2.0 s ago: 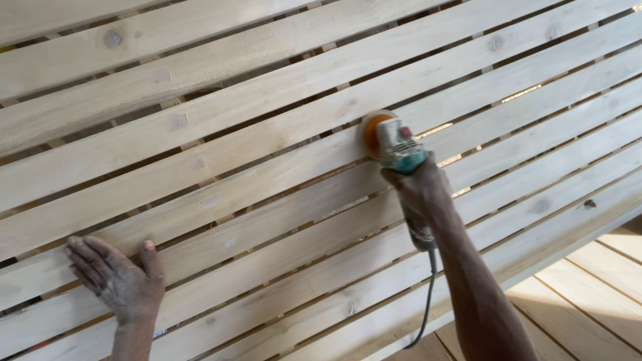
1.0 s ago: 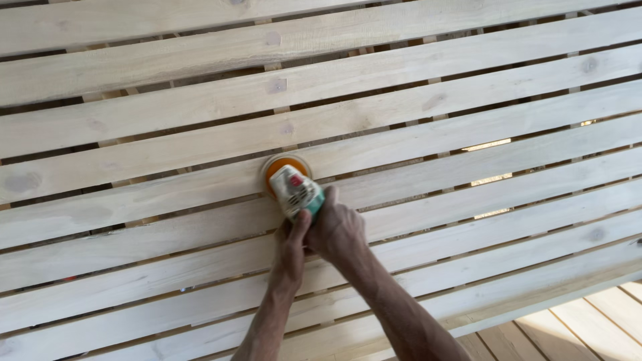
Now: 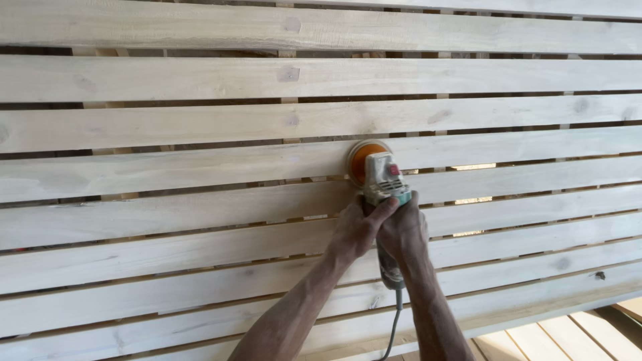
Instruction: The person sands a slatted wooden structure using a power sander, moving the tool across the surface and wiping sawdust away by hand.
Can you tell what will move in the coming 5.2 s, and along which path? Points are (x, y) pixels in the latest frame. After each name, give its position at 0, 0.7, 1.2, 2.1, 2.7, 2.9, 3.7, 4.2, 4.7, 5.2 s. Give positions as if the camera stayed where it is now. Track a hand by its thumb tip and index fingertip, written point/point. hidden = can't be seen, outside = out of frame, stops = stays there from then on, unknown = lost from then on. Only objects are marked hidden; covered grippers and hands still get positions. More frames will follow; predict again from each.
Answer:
green corded power sander with orange disc: (387, 196) (414, 185) (513, 183) (453, 202) (275, 229) (330, 225) (293, 234) (438, 234) (550, 231) (496, 213)
left hand: (393, 201)/(380, 196) (427, 193)/(409, 200) (517, 192)/(484, 202) (141, 211)/(80, 187) (59, 209)/outside (77, 206)/outside (222, 221)/(175, 184) (290, 230)/(256, 188) (377, 231)/(363, 180) (366, 212)/(351, 171)
right hand: (366, 203)/(399, 201) (401, 201)/(430, 196) (493, 187)/(513, 188) (427, 207)/(443, 190) (269, 243)/(297, 222) (312, 238)/(345, 228) (293, 258)/(319, 235) (427, 247)/(447, 243) (529, 233)/(540, 228) (474, 217)/(483, 204)

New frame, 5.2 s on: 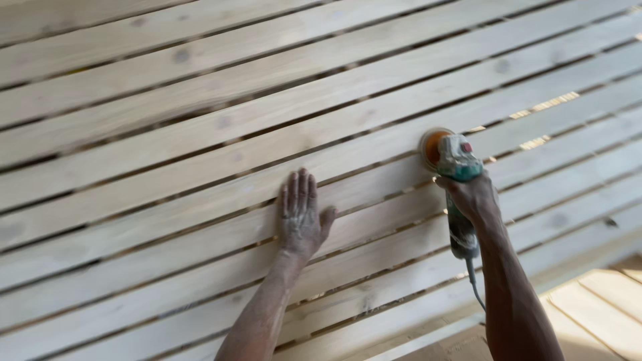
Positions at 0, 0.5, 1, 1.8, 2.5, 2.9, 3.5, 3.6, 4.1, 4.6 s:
green corded power sander with orange disc: (459, 170) (204, 240) (42, 332) (121, 325) (130, 327) (215, 286) (185, 283) (191, 275) (102, 320) (79, 323)
left hand: (335, 205)/(309, 173) (190, 264)/(226, 254) (20, 359)/(74, 327) (88, 351)/(135, 321) (102, 346)/(141, 324) (191, 303)/(220, 291) (156, 299)/(194, 287) (170, 296)/(203, 286) (70, 344)/(114, 321) (62, 340)/(106, 316)
right hand: (438, 181)/(447, 166) (199, 262)/(227, 235) (41, 355)/(68, 315) (123, 346)/(148, 316) (125, 351)/(155, 319) (213, 296)/(226, 288) (173, 302)/(205, 278) (180, 297)/(213, 275) (101, 337)/(130, 309) (74, 343)/(100, 316)

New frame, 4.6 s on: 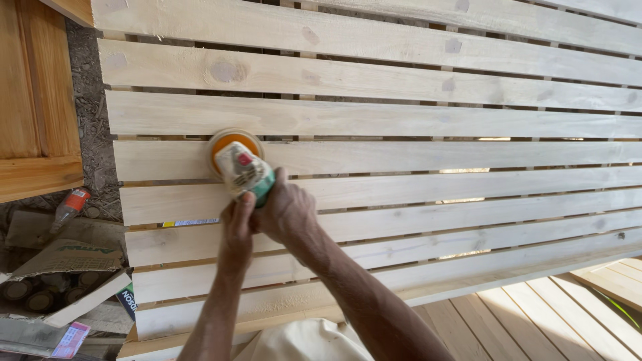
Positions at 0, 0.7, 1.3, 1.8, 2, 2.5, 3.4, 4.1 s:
green corded power sander with orange disc: (252, 183) (436, 183) (403, 192) (365, 212) (410, 214) (346, 224) (230, 209) (463, 178)
left hand: (247, 193)/(264, 187) (447, 188)/(431, 189) (411, 198)/(399, 191) (372, 225)/(368, 209) (418, 225)/(408, 215) (348, 237)/(347, 227) (224, 228)/(242, 210) (474, 179)/(457, 181)
right hand: (249, 200)/(273, 184) (422, 196)/(439, 186) (392, 204)/(407, 199) (360, 226)/(375, 214) (403, 227)/(416, 216) (336, 239)/(357, 224) (235, 224)/(254, 211) (450, 185)/(459, 181)

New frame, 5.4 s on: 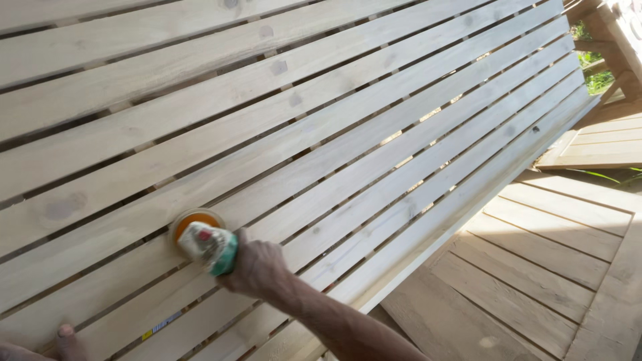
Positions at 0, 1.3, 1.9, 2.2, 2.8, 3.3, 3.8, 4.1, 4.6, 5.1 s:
green corded power sander with orange disc: (217, 251) (467, 86) (479, 62) (516, 26) (388, 72) (256, 165) (83, 278) (11, 324) (51, 291) (67, 269)
right hand: (223, 276)/(239, 242) (453, 96)/(457, 85) (464, 73)/(467, 63) (500, 35)/(504, 22) (380, 90)/(384, 83) (252, 187)/(275, 164) (98, 290)/(118, 259) (33, 331)/(52, 296) (69, 299)/(84, 267) (80, 282)/(97, 249)

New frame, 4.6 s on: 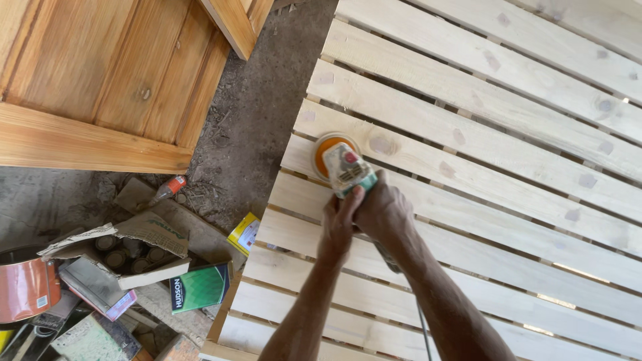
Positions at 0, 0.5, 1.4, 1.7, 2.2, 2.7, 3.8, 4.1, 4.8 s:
green corded power sander with orange disc: (354, 179) (375, 180) (327, 149) (350, 156) (364, 155) (386, 168) (499, 239) (466, 224) (540, 247)
left hand: (357, 187)/(363, 182) (375, 188)/(381, 183) (332, 157)/(342, 152) (346, 155)/(354, 149) (354, 154)/(365, 149) (383, 171)/(390, 169) (510, 247)/(501, 245) (485, 232)/(483, 220) (562, 260)/(543, 250)
right hand: (351, 193)/(373, 186) (364, 192)/(384, 184) (331, 166)/(355, 162) (342, 165)/(369, 161) (344, 170)/(371, 163) (371, 182)/(392, 182) (469, 238)/(475, 244) (445, 230)/(457, 236) (518, 251)/(531, 258)

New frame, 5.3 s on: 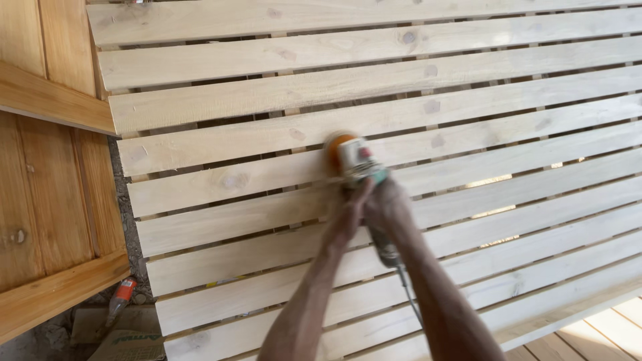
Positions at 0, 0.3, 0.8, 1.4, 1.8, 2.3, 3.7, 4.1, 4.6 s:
green corded power sander with orange disc: (365, 175) (246, 186) (281, 175) (447, 146) (540, 149) (610, 156) outside (637, 138) (555, 159)
left hand: (369, 179)/(370, 169) (241, 199)/(263, 189) (278, 186)/(288, 177) (458, 150)/(446, 145) (560, 155)/(533, 152) (612, 174)/(582, 172) unknown
right hand: (353, 186)/(365, 174) (245, 209)/(273, 188) (280, 192)/(302, 183) (443, 158)/(460, 158) (530, 163)/(543, 164) (598, 167)/(602, 164) outside (621, 147)/(617, 141) (559, 180)/(568, 164)

